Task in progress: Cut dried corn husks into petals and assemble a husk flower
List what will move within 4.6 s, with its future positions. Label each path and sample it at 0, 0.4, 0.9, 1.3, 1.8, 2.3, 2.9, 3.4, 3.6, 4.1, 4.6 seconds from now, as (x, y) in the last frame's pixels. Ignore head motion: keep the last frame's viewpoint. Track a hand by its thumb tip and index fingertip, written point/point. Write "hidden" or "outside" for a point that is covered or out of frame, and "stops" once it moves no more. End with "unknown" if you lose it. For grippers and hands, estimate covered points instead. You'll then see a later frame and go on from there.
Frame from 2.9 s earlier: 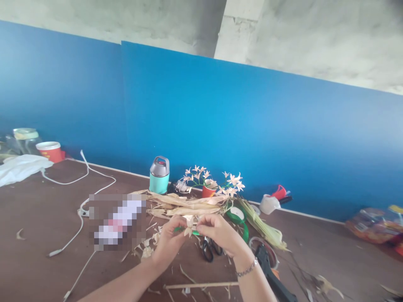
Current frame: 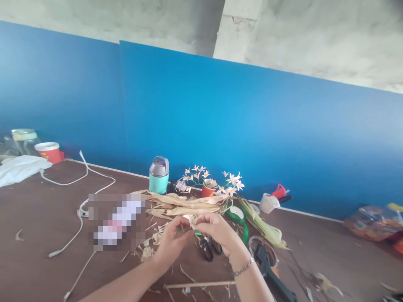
left hand: (192, 231)/(189, 231) (194, 230)/(191, 232) (194, 233)/(192, 236) (192, 234)/(192, 236) (190, 230)/(189, 234) (187, 229)/(186, 232) (184, 226)/(184, 233) (180, 232)/(187, 233) (179, 230)/(186, 232) (180, 229)/(186, 231) (183, 233)/(188, 235)
right hand: (197, 229)/(196, 230) (199, 226)/(196, 227) (197, 230)/(195, 224) (198, 229)/(196, 222) (195, 221)/(199, 225) (193, 229)/(195, 233) (191, 229)/(191, 231) (193, 232)/(197, 238) (194, 231)/(200, 238) (193, 228)/(195, 234) (193, 226)/(195, 234)

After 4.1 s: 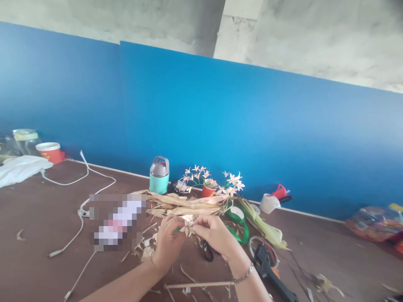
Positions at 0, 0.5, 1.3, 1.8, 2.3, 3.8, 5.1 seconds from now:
small corn husk flower: (188, 228) (189, 229) (187, 217) (190, 218) (189, 216) (192, 219) (192, 221)
left hand: (180, 229)/(186, 231) (183, 233)/(188, 235) (193, 223)/(191, 224) (194, 223)/(188, 221) (194, 221)/(188, 213) (194, 222)/(186, 219) (192, 225)/(189, 223)
right hand: (193, 228)/(195, 234) (194, 226)/(195, 234) (201, 222)/(199, 213) (191, 226)/(193, 230) (191, 227)/(188, 227) (206, 214)/(208, 225) (199, 223)/(204, 232)

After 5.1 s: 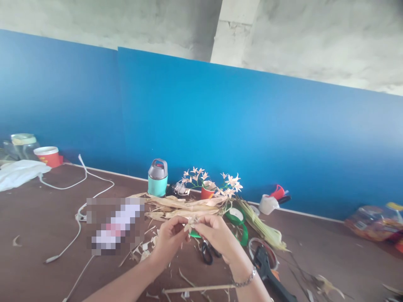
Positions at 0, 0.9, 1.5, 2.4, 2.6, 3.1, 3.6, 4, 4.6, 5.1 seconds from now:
small corn husk flower: (190, 224) (187, 229) (188, 236) (194, 250) (197, 256) (190, 233) stops
left hand: (191, 227)/(188, 226) (188, 229)/(185, 237) (190, 233)/(187, 242) (199, 247)/(192, 256) (197, 249)/(191, 263) (191, 234)/(187, 242) (192, 234)/(192, 234) (193, 236)/(195, 240) (186, 230)/(186, 237) (187, 233)/(185, 241)
right hand: (197, 225)/(203, 234) (193, 229)/(198, 237) (194, 228)/(195, 233) (198, 241)/(197, 245) (199, 243)/(199, 246) (198, 222)/(199, 231) (200, 230)/(199, 237) (202, 232)/(203, 238) (195, 238)/(196, 242) (197, 236)/(198, 241)

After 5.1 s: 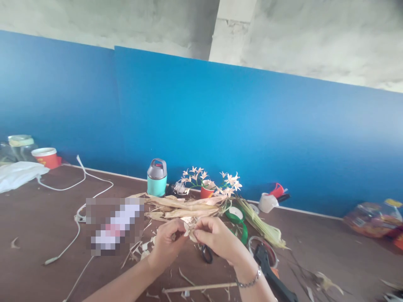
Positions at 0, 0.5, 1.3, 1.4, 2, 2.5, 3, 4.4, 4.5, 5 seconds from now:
small corn husk flower: (191, 232) (189, 228) (182, 216) (183, 216) (182, 215) (183, 216) (183, 218) (187, 222) stops
black-handled scissors: (206, 253) (206, 253) (204, 239) (205, 239) (209, 246) (207, 256) stops
left hand: (187, 232)/(184, 240) (185, 229)/(182, 237) (181, 221)/(180, 225) (180, 221)/(180, 225) (183, 220)/(181, 225) (183, 221)/(181, 226) (183, 223)/(183, 227) (183, 227)/(185, 230) stops
right hand: (196, 235)/(198, 240) (197, 226)/(199, 234) (215, 250)/(211, 237) (217, 249)/(211, 237) (207, 260)/(204, 242) (201, 266)/(200, 251) (204, 266)/(202, 251) (204, 266)/(202, 257) stops

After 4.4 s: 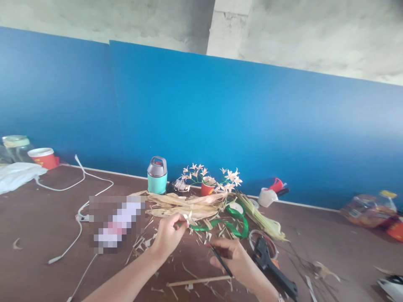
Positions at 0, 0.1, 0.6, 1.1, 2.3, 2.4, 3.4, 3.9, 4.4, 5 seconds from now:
small corn husk flower: (188, 218) (188, 218) (190, 220) (192, 222) (193, 223) (193, 223) (193, 223) (192, 224) (189, 220) (196, 231)
black-handled scissors: (215, 253) (215, 252) (213, 252) (212, 251) (212, 251) (212, 251) (213, 252) (214, 253) (217, 252) (223, 263)
left hand: (185, 223)/(187, 226) (185, 223)/(187, 226) (186, 225)/(187, 228) (188, 227)/(190, 230) (188, 228)/(190, 231) (188, 228)/(190, 231) (188, 228)/(191, 231) (187, 229)/(190, 232) (185, 225)/(188, 228) (190, 233)/(193, 238)
right hand: (207, 260)/(204, 251) (207, 261)/(204, 251) (206, 261)/(204, 249) (204, 261)/(203, 248) (204, 262)/(204, 248) (204, 263)/(204, 248) (205, 261)/(204, 249) (207, 264)/(204, 250) (211, 263)/(208, 249) (223, 279)/(216, 268)

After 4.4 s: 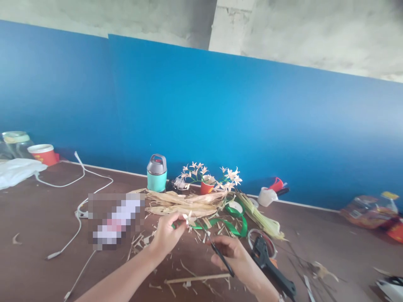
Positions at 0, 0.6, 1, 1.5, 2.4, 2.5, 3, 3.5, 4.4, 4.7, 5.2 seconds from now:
small corn husk flower: (188, 218) (195, 229) (196, 232) (197, 232) (196, 229) (196, 229) (195, 229) (185, 220) (188, 224) stops
black-handled scissors: (215, 250) (221, 261) (217, 261) (217, 260) (217, 258) (217, 258) (218, 258) (222, 250) (207, 257) stops
left hand: (184, 223)/(186, 226) (189, 231)/(192, 236) (188, 234)/(194, 238) (188, 235)/(193, 238) (188, 234)/(192, 237) (188, 234)/(192, 236) (189, 234)/(192, 237) (182, 221)/(185, 223) (185, 223)/(184, 230) (186, 224)/(184, 229) (191, 226)/(184, 230)
right hand: (209, 261)/(206, 247) (221, 277)/(214, 266) (216, 276)/(209, 264) (214, 275)/(209, 264) (219, 274)/(209, 262) (219, 273)/(209, 262) (216, 275)/(210, 265) (223, 259)/(221, 248) (191, 229)/(194, 239) (191, 231)/(194, 237) (191, 233)/(195, 236)

